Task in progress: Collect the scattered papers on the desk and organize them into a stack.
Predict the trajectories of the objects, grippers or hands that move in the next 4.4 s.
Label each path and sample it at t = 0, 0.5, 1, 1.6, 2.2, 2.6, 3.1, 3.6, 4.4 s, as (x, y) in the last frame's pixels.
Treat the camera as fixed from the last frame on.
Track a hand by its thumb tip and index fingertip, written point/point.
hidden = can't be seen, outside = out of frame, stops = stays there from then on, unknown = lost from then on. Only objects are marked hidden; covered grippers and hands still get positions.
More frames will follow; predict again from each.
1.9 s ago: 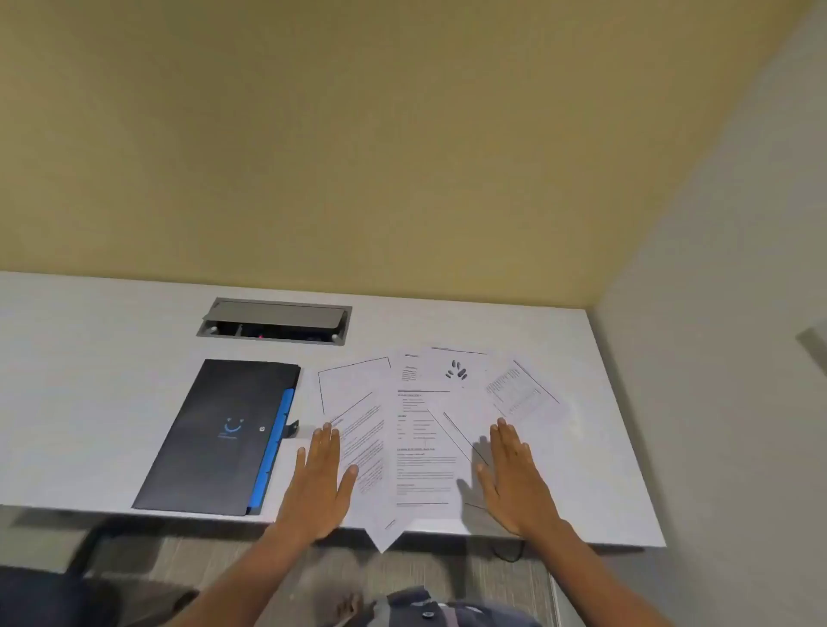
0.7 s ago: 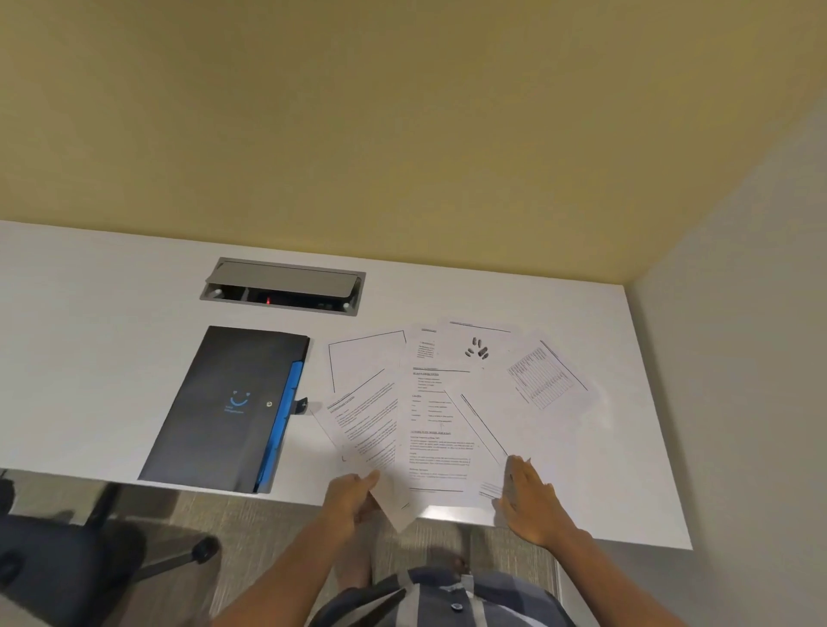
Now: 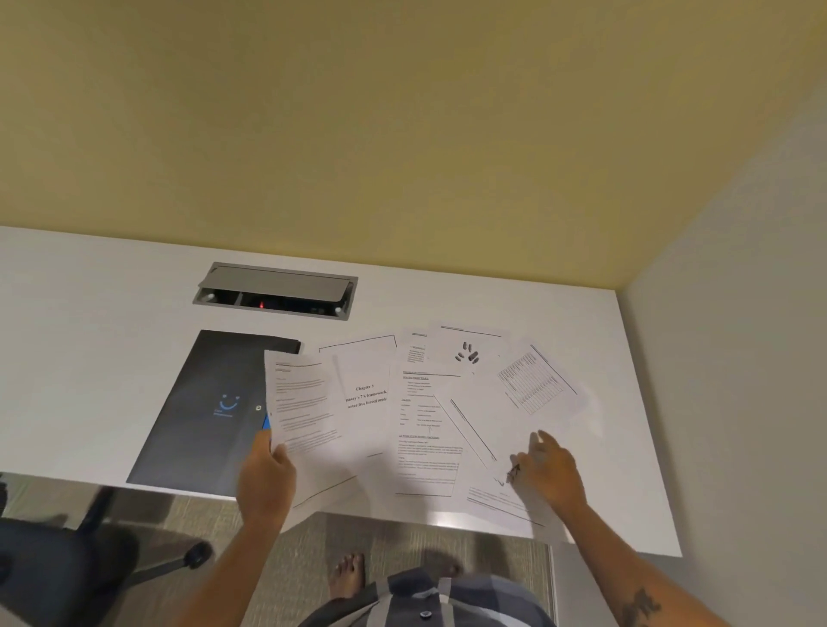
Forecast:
sheet with text paragraphs: (310, 433) (287, 456) (320, 442) (393, 466) (423, 466) (436, 481) (400, 475) (373, 453) (391, 449)
sheet with printed table: (530, 385) (530, 385) (529, 386) (526, 390) (509, 432) (504, 459) hidden hidden hidden
left hand: (278, 447)/(277, 443) (247, 479)/(234, 463) (279, 468)/(262, 442) (346, 477)/(333, 454) (380, 461)/(370, 442) (381, 476)/(378, 457) (367, 458)/(364, 460) (340, 438)/(338, 437) (361, 436)/(353, 441)
right hand: (522, 456)/(534, 451) (542, 413)/(585, 402) (549, 421)/(586, 395) (564, 416)/(574, 416) (545, 437)/(556, 448) (506, 457)/(506, 463) (459, 441)/(451, 442) (497, 461)/(514, 485) (560, 510)/(559, 513)

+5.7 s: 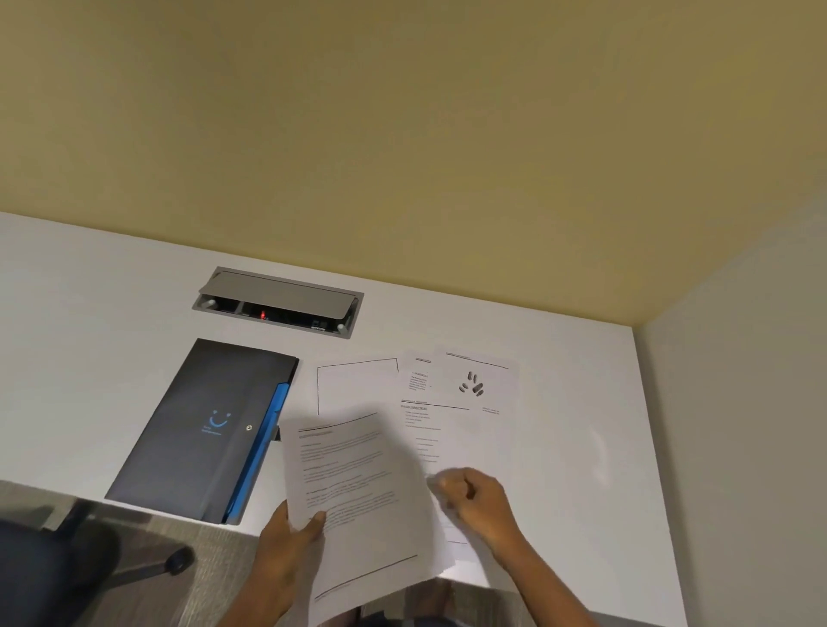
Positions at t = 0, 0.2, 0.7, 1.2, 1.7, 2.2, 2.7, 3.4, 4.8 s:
sheet with text paragraphs: (355, 507) (350, 506) (337, 512) (347, 508) (360, 505) (354, 516) (325, 523) (329, 503) (348, 514)
sheet with petal diagrams: (474, 398) (474, 398) (474, 398) (474, 398) (474, 398) (474, 398) (466, 413) (475, 416) hidden
sheet with hub diagram: (419, 378) (419, 378) (419, 378) (419, 378) (419, 378) (419, 378) (419, 378) (419, 378) (436, 422)
left hand: (328, 513)/(315, 503) (318, 519)/(305, 512) (307, 538)/(291, 528) (317, 525)/(301, 519) (330, 514)/(318, 499) (326, 547)/(318, 523) (299, 545)/(281, 529) (303, 527)/(291, 509) (310, 547)/(305, 525)
right hand: (434, 475)/(440, 495) (450, 437)/(476, 410) (453, 440)/(481, 391) (468, 431)/(468, 428) (448, 436)/(452, 447) (404, 449)/(386, 467) (475, 410)/(505, 354) (505, 427)/(512, 410) (449, 421)/(471, 391)

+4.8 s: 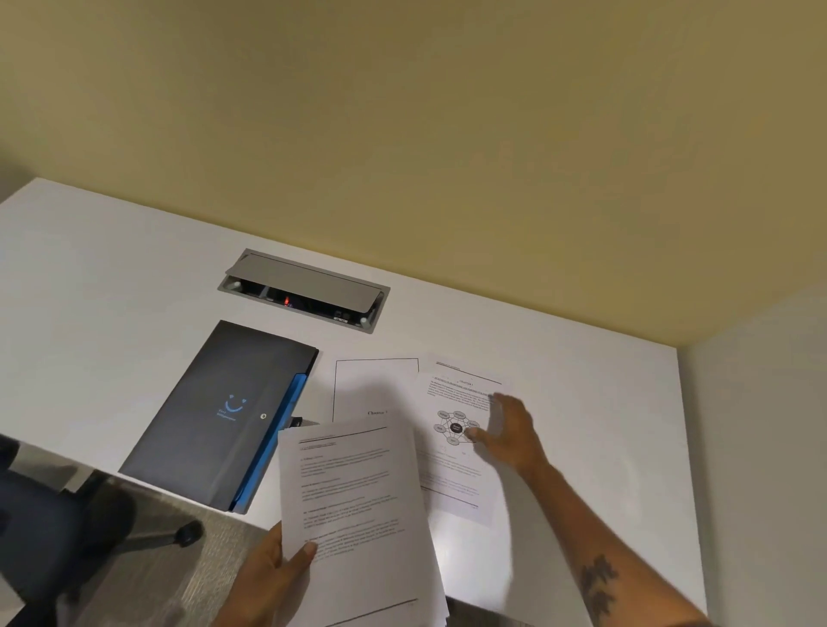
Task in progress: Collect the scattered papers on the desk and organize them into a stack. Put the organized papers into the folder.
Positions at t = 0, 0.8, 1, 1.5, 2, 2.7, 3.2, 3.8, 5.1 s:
sheet with text paragraphs: (355, 520) (349, 515) (349, 508) (346, 499) hidden hidden hidden hidden hidden
sheet with hub diagram: (456, 434) (462, 430) (485, 420) (430, 413) (285, 470) (240, 462) (220, 453) (212, 474) hidden
bordered chapter title sheet: (375, 394) (375, 394) (375, 394) (375, 394) (375, 394) (357, 414) (341, 409) (435, 406) (389, 459)
left hand: (314, 550)/(310, 525) (314, 532)/(307, 513) (314, 520)/(308, 505) (317, 508)/(311, 490) (300, 496)/(313, 485) (274, 517)/(272, 497) (248, 517)/(247, 493) (270, 501)/(275, 479) (354, 447)/(356, 424)
right hand: (470, 433)/(495, 403) (499, 446)/(509, 421) (529, 427)/(528, 425) (493, 413)/(491, 398) (399, 474)/(400, 441) (380, 408)/(404, 372) (371, 412)/(406, 363) (493, 404)/(496, 414) (453, 463)/(453, 452)

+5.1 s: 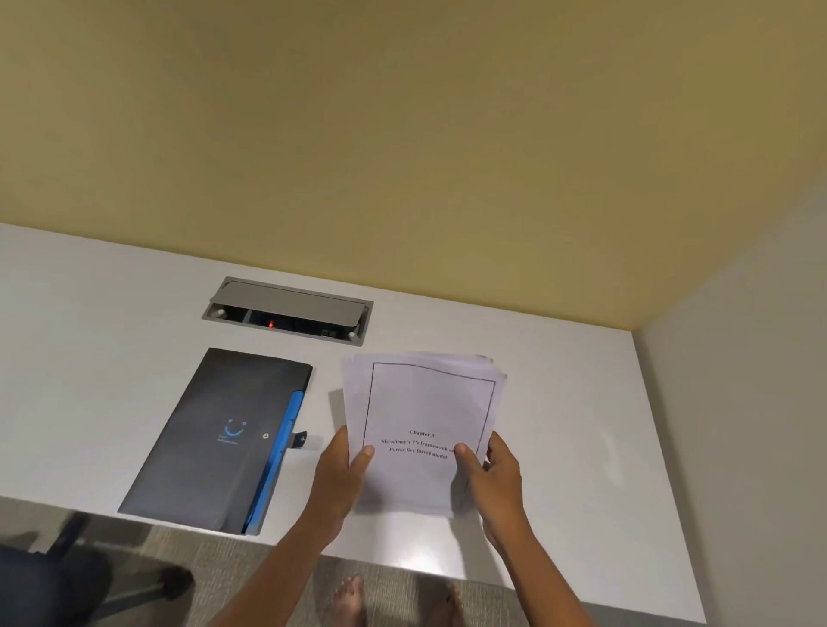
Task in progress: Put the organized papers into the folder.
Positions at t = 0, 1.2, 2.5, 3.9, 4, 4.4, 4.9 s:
black and blue folder: (222, 438) (222, 438) (211, 435) (346, 446) (360, 446) (396, 455) (402, 456)
bordered chapter title sheet: (419, 437) (420, 470) (461, 486) (476, 442) (484, 439) (486, 446) (434, 453)
left hand: (368, 447)/(367, 426) (365, 474)/(360, 453) (250, 490)/(244, 443) (344, 435)/(349, 404) (363, 437)/(367, 406) (402, 442)/(411, 425) (405, 438)/(408, 414)
right hand: (461, 448)/(461, 437) (450, 488)/(457, 465) (498, 509)/(497, 501) (520, 432)/(527, 427) (526, 422)/(534, 423) (506, 401)/(523, 414) (448, 432)/(451, 415)

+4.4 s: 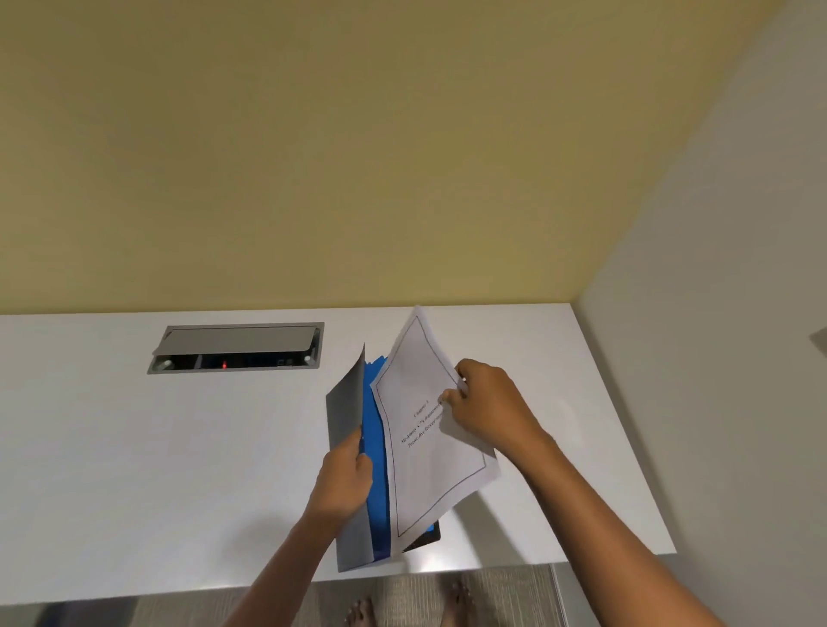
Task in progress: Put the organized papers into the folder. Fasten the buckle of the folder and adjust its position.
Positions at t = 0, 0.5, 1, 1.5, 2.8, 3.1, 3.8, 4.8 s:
black and blue folder: (364, 465) (370, 467) (372, 467) (378, 464) (358, 471) (358, 471) (359, 473) (374, 450)
bordered chapter title sheet: (425, 433) (383, 449) (373, 454) (395, 449) hidden hidden hidden hidden
left hand: (365, 451)/(372, 433) (366, 446)/(366, 423) (362, 451)/(361, 426) (385, 456)/(381, 433) (390, 497)/(377, 454) (388, 498)/(377, 454) (393, 499)/(379, 454) (324, 480)/(318, 466)
right hand: (449, 389)/(466, 398) (404, 431)/(405, 414) (388, 463)/(389, 459) (403, 469)/(410, 483) (404, 454)/(410, 459) (404, 461)/(407, 463) (402, 454)/(401, 457) (426, 474)/(431, 475)

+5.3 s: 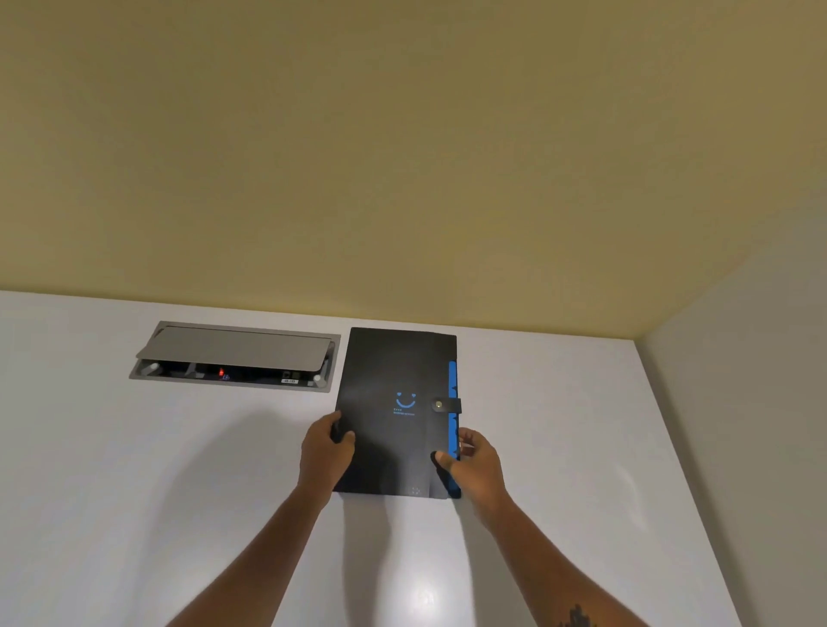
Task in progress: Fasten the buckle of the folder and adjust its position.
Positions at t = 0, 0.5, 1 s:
left hand: (348, 435)/(336, 417) (353, 421)/(341, 405) (346, 424)/(315, 386)
right hand: (436, 452)/(455, 435) (435, 445)/(457, 425) (472, 410)/(490, 382)

